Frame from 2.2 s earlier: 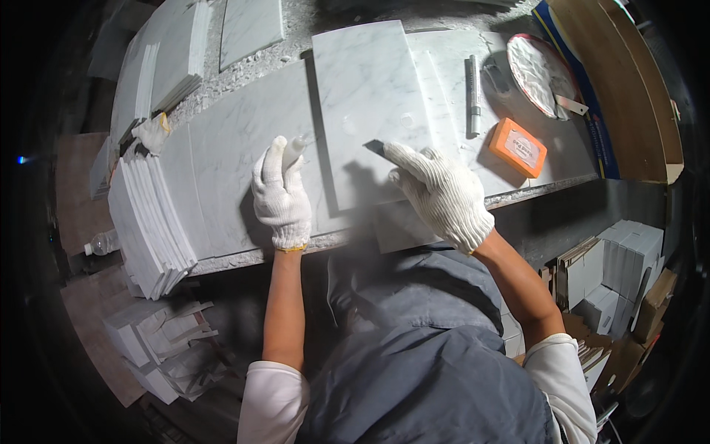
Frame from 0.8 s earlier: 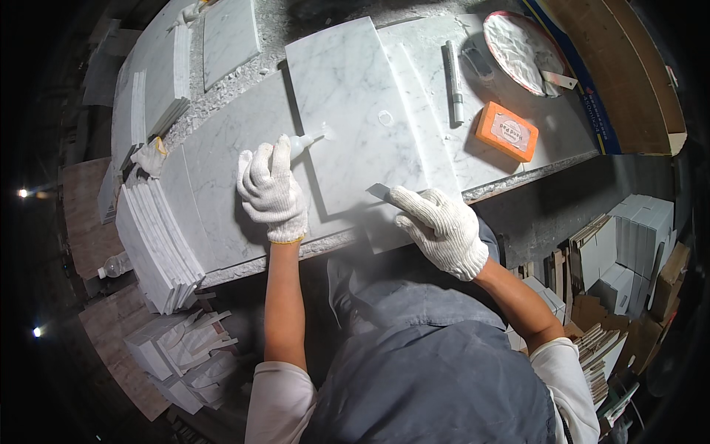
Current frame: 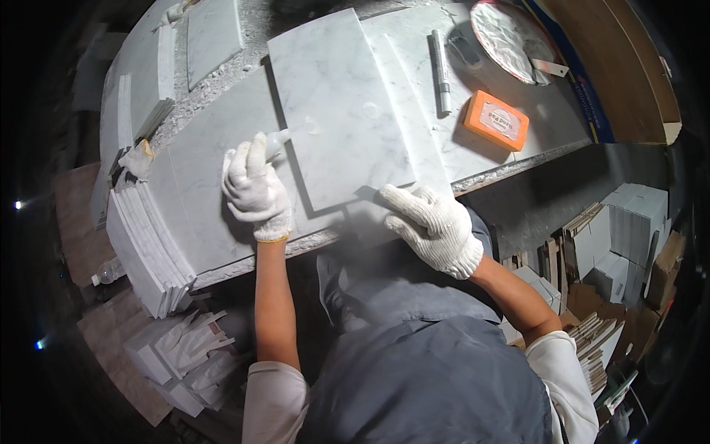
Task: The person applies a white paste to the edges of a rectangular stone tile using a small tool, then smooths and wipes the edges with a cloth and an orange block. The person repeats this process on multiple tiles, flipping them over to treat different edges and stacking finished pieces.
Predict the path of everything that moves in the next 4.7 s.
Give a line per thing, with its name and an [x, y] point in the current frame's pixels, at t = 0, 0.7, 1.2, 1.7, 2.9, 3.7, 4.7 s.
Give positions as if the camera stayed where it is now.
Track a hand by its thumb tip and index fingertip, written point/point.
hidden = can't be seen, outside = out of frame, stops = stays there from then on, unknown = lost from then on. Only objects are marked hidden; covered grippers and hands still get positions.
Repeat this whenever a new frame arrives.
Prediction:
small translucent glue bottle: [272, 143] [226, 161] [225, 163] [239, 162] stops
flat metal scraper blade: [371, 194] [399, 205] [418, 176] [438, 166] [461, 147] [490, 114] [511, 62]
left hand: [259, 163]/[258, 136] [238, 162]/[212, 162] [239, 160]/[221, 165] [255, 159]/[229, 164] [345, 206]/[330, 182] [333, 211]/[325, 200] [344, 211]/[336, 200]
right hand: [387, 229]/[378, 193] [417, 235]/[411, 201] [437, 205]/[429, 171] [451, 199]/[457, 157] [470, 175]/[473, 149] [505, 139]/[505, 118] [524, 68]/[522, 61]

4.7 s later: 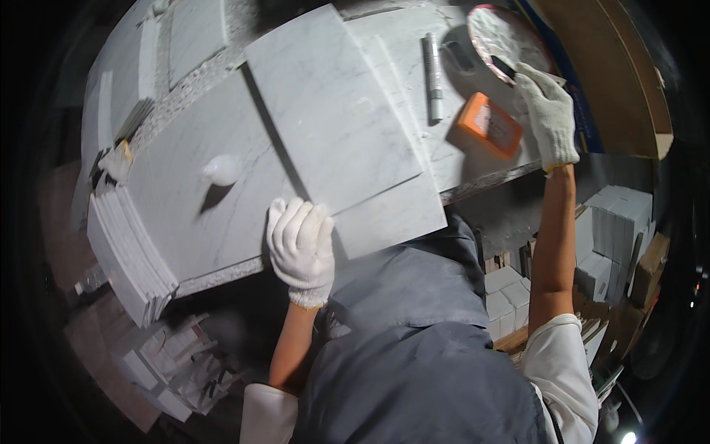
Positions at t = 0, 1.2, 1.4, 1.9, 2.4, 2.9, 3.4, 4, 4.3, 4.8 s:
small translucent glue bottle: [223, 170] [223, 170] [223, 170] [223, 170] [224, 167] [224, 167] [224, 167] [269, 196] [275, 192] [278, 194]
flat metal scraper blade: [505, 69] [349, 184] [340, 184] [375, 171] [344, 197] [325, 189] [329, 190] [355, 208] stops
left hand: [329, 220]/[321, 209] [328, 240]/[317, 225] [327, 239]/[316, 223] [266, 212]/[230, 206] [240, 162]/[216, 161] [236, 163]/[218, 165] [236, 164]/[216, 165] [267, 201]/[259, 179] [267, 196]/[267, 177] [264, 193]/[269, 181]
right hand: [519, 77]/[516, 68] [371, 194]/[369, 173] [363, 195]/[356, 172] [384, 195]/[374, 189] [363, 212]/[354, 182] [347, 211]/[336, 196] [349, 215]/[349, 195] [380, 234]/[362, 207] stops

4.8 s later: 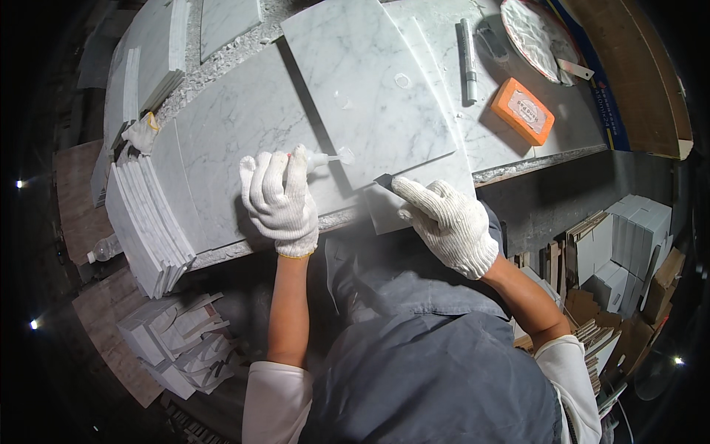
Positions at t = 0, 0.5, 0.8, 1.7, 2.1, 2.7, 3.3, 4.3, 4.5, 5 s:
small translucent glue bottle: [309, 161] [310, 161] [311, 161] [308, 161] [309, 162] [311, 162] [269, 157] [233, 119] stops
flat metal scraper blade: [386, 182] [385, 181] [385, 181] [387, 181] [387, 182] [388, 181] [404, 175] [481, 93] [489, 95] [494, 110]
left hand: [294, 163]/[301, 149] [293, 164]/[303, 149] [293, 162]/[304, 149] [296, 163]/[305, 147] [292, 168]/[303, 150] [294, 166]/[305, 150] [276, 159]/[254, 142] [330, 151]/[299, 121] [394, 132]/[368, 86] [403, 111]/[392, 65]
right hand: [407, 213]/[395, 176] [407, 213]/[395, 177] [408, 213]/[395, 178] [408, 214]/[398, 177] [406, 214]/[398, 177] [406, 213]/[398, 177] [422, 216]/[415, 172] [484, 116]/[474, 113] [491, 118]/[483, 112] [498, 139]/[490, 123]

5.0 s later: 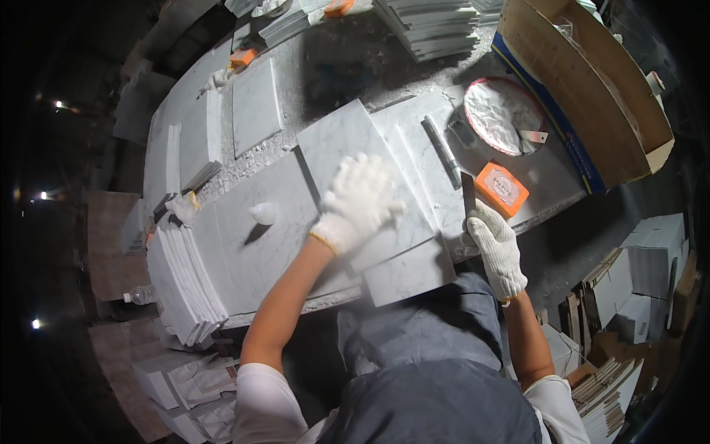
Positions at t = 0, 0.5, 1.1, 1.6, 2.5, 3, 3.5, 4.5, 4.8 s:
flat metal scraper blade: [468, 193] [446, 178] [389, 170] [379, 171] [381, 195] [450, 194] [447, 201] [340, 190] [335, 191]
left hand: [395, 206]/[385, 167] [398, 213]/[378, 168] [418, 282]/[417, 253] [427, 274]/[418, 247] [426, 275]/[416, 243] [410, 269]/[404, 237] [355, 206]/[341, 175] [378, 272]/[351, 249] [377, 273]/[353, 254]
right hand: [471, 218]/[468, 205] [453, 209]/[454, 186] [414, 189]/[402, 171] [410, 181]/[394, 167] [412, 195]/[389, 184] [462, 216]/[462, 191] [453, 231]/[454, 212] [373, 200]/[355, 188] [366, 198]/[346, 185]

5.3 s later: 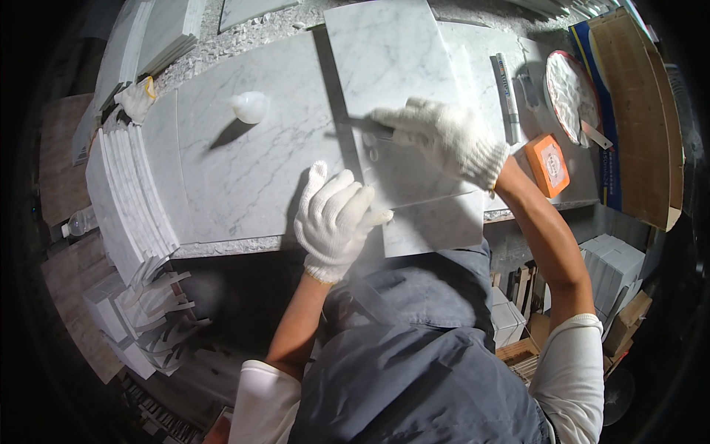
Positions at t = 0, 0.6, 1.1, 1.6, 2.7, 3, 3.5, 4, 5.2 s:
flat metal scraper blade: [365, 125] [494, 144] [426, 154] [365, 157] [360, 155] [359, 172] [361, 172] [491, 167] [525, 200]
left hand: [393, 214]/[370, 190] [398, 172]/[364, 134] [386, 199]/[357, 156] [386, 208]/[346, 171] [383, 207]/[343, 192] [384, 208]/[344, 192] [378, 203]/[341, 193] [398, 228]/[372, 192] [401, 55]/[374, 17]
right hand: [400, 140]/[378, 113] [488, 161]/[486, 134] [454, 193]/[444, 159] [400, 177]/[370, 149] [401, 189]/[373, 151] [400, 197]/[368, 160] [397, 193]/[366, 160] [502, 200]/[498, 172] [524, 226]/[526, 206]

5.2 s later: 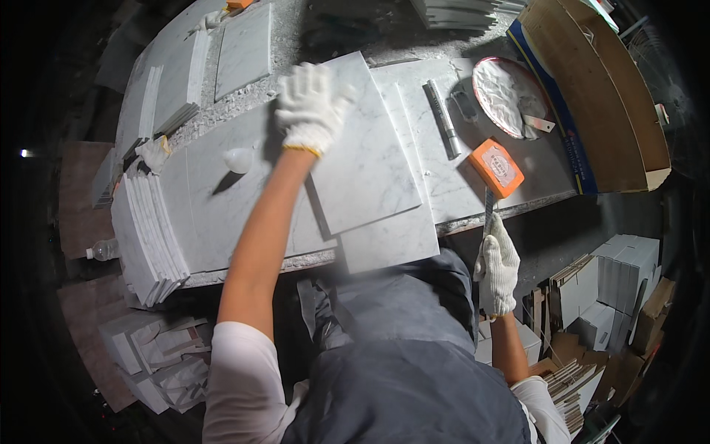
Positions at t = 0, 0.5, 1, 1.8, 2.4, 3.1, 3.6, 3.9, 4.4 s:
flat metal scraper blade: [488, 209] [506, 183] [483, 187] [412, 229] [445, 226] [485, 186] [482, 190] [472, 186] [466, 188]
left hand: [353, 104]/[329, 76] [430, 299]/[447, 257] [438, 308]/[447, 269] [413, 238]/[412, 242] [408, 269]/[404, 266] [397, 212]/[395, 175] [440, 284]/[445, 256] [430, 279]/[434, 264] [435, 287]/[436, 273]
right hand: [490, 233]/[494, 215] [500, 214]/[503, 195] [481, 216]/[489, 194] [422, 263]/[427, 220] [449, 245]/[450, 234] [484, 211]/[480, 203] [484, 212]/[488, 194] [476, 211]/[481, 190] [471, 213]/[475, 191]

